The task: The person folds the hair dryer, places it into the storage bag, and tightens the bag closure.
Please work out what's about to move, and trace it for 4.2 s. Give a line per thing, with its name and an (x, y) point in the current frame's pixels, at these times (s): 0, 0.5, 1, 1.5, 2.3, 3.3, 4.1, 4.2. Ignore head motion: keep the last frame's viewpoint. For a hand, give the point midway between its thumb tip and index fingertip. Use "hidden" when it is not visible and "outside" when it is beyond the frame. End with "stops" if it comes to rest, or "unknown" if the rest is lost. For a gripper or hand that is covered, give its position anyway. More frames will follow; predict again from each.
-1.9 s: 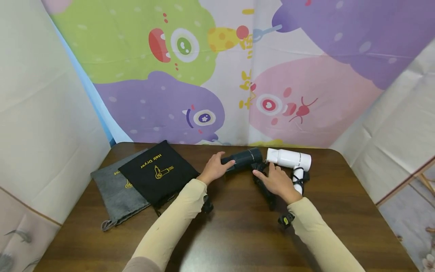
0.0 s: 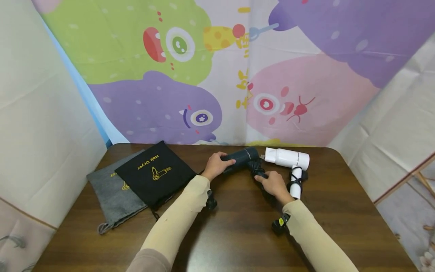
dark teal hair dryer: (246, 158) (245, 156) (243, 157) (241, 157) (225, 177) (224, 188) stops
left hand: (228, 156) (228, 155) (220, 153) (216, 154) (217, 160) (218, 171) stops
right hand: (255, 173) (256, 173) (255, 173) (253, 173) (246, 182) (246, 188) (241, 188) (241, 188)

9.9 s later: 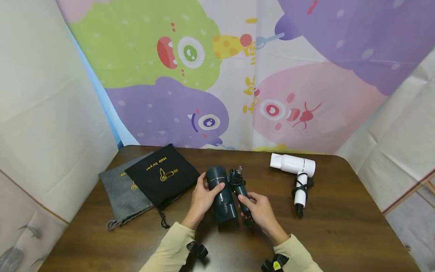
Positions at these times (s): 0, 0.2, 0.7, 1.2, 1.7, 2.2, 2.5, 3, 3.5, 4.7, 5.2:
dark teal hair dryer: (227, 194) (228, 194) (229, 193) (230, 192) (230, 192) (231, 193) (231, 194) (232, 195) (233, 196) (234, 199) (233, 203)
black drawstring storage bag: (163, 176) (163, 176) (163, 176) (163, 176) (163, 176) (163, 176) (163, 176) (163, 176) (165, 175) (186, 179) (194, 179)
left hand: (212, 175) (213, 174) (212, 174) (208, 173) (193, 169) (182, 175) (182, 180) (182, 184) (183, 187) (207, 172) (216, 172)

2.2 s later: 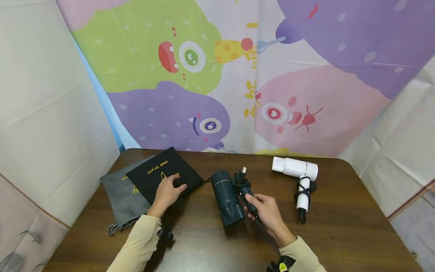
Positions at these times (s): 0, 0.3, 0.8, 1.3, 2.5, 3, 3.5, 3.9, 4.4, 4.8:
dark teal hair dryer: (232, 197) (233, 198) (233, 199) (234, 199) (235, 203) (234, 207) (233, 209) (232, 213) (228, 218) (242, 215)
black drawstring storage bag: (165, 179) (165, 179) (165, 179) (166, 179) (187, 182) (195, 182) (203, 182) (210, 182) (218, 181) (222, 182)
left hand: (183, 178) (183, 184) (183, 187) (184, 191) (208, 176) (217, 175) (225, 177) (229, 176) (234, 179) (237, 192)
right hand: (243, 193) (243, 194) (243, 193) (244, 194) (245, 198) (242, 200) (240, 201) (237, 202) (233, 201) (235, 197)

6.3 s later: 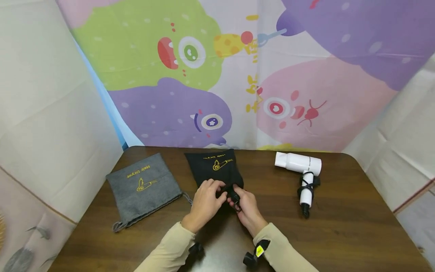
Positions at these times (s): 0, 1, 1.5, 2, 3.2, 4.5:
left hand: (224, 187) (234, 182) (237, 187) (235, 184) (235, 189) (232, 196)

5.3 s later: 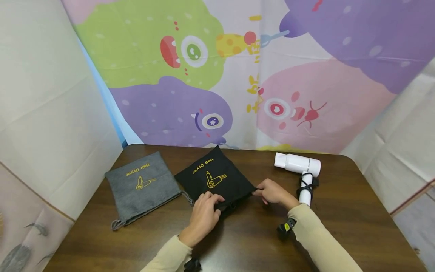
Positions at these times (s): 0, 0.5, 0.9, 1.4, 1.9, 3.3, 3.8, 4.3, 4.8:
left hand: (218, 202) (208, 208) (205, 211) (204, 208) (211, 199) (208, 217) (207, 213) (199, 218) (184, 216)
right hand: (252, 192) (257, 195) (260, 189) (257, 188) (256, 186) (259, 185) (259, 185) (270, 177) (278, 173)

